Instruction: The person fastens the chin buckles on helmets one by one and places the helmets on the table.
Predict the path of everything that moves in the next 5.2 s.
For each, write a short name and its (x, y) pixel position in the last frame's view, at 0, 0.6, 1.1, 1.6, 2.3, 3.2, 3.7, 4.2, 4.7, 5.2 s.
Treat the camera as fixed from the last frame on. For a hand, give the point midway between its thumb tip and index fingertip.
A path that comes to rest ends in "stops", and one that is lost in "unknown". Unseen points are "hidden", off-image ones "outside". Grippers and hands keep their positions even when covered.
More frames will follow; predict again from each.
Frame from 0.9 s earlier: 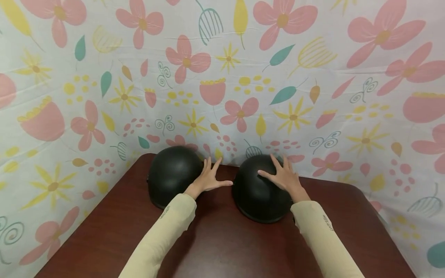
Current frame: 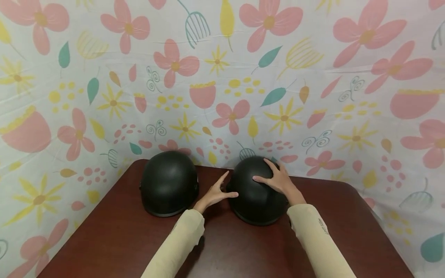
black helmet: (258, 190) (258, 191) (259, 192) (255, 194) (241, 188) (228, 181) (227, 181) (226, 179) (229, 178) (230, 177)
left hand: (240, 181) (241, 183) (241, 185) (239, 182) (229, 173) (221, 160) (220, 159) (218, 157) (221, 154) (222, 154)

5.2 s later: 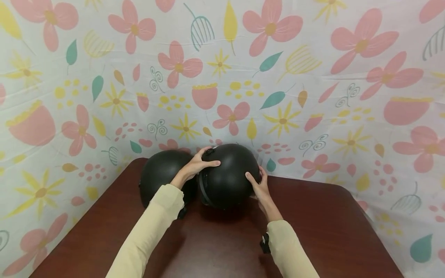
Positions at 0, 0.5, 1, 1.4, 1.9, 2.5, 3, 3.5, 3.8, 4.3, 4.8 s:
left hand: (222, 154) (224, 154) (230, 153) (232, 152) (228, 153) (228, 159) (231, 161) (233, 162) (236, 163) stops
right hand: (260, 169) (261, 164) (247, 153) (250, 154) unknown

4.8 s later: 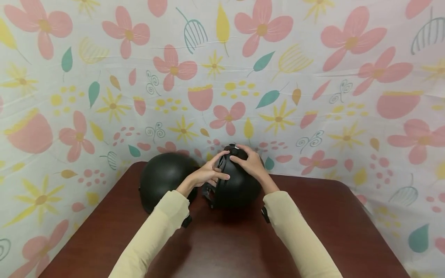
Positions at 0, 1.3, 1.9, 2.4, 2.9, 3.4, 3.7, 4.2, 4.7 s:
left hand: (236, 162) (239, 165) (242, 166) (244, 170) (247, 175) (247, 183) (249, 186) (250, 192) (246, 192)
right hand: (241, 150) (250, 153) (255, 154) (253, 150) (252, 153) (256, 158) (259, 162) (264, 168) (268, 172)

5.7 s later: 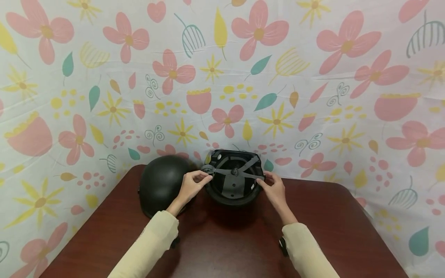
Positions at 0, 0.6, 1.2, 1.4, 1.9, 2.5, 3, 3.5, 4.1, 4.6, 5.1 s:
left hand: (218, 178) (209, 164) (208, 159) (207, 162) (211, 167) (214, 174) (212, 173) (211, 171) (208, 170) (205, 166) (209, 164)
right hand: (268, 176) (257, 166) (231, 166) (227, 166) (225, 173) (219, 178) (220, 177) (227, 180) (226, 183) (228, 186) (223, 185)

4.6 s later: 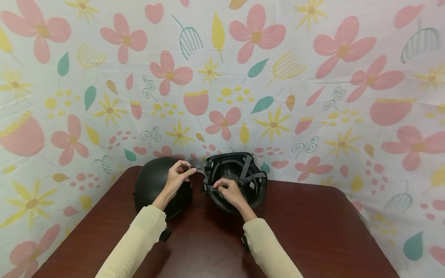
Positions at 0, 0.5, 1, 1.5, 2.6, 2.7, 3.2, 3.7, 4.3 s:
left hand: (201, 168) (206, 167) (204, 163) (207, 165) (215, 181) (216, 182) (217, 183) (219, 187) (224, 187)

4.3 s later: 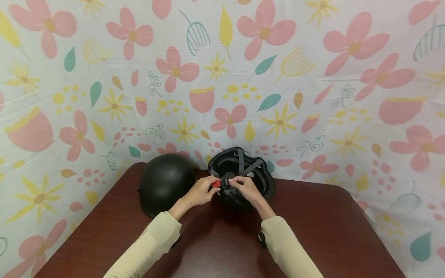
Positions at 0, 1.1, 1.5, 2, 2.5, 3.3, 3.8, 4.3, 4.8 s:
left hand: (229, 185) (229, 183) (228, 181) (231, 183) (231, 187) (221, 178) (221, 179) (221, 177) (219, 173)
right hand: (235, 184) (234, 182) (235, 181) (240, 181) (253, 176) (274, 170) (275, 175) (275, 179) (272, 184)

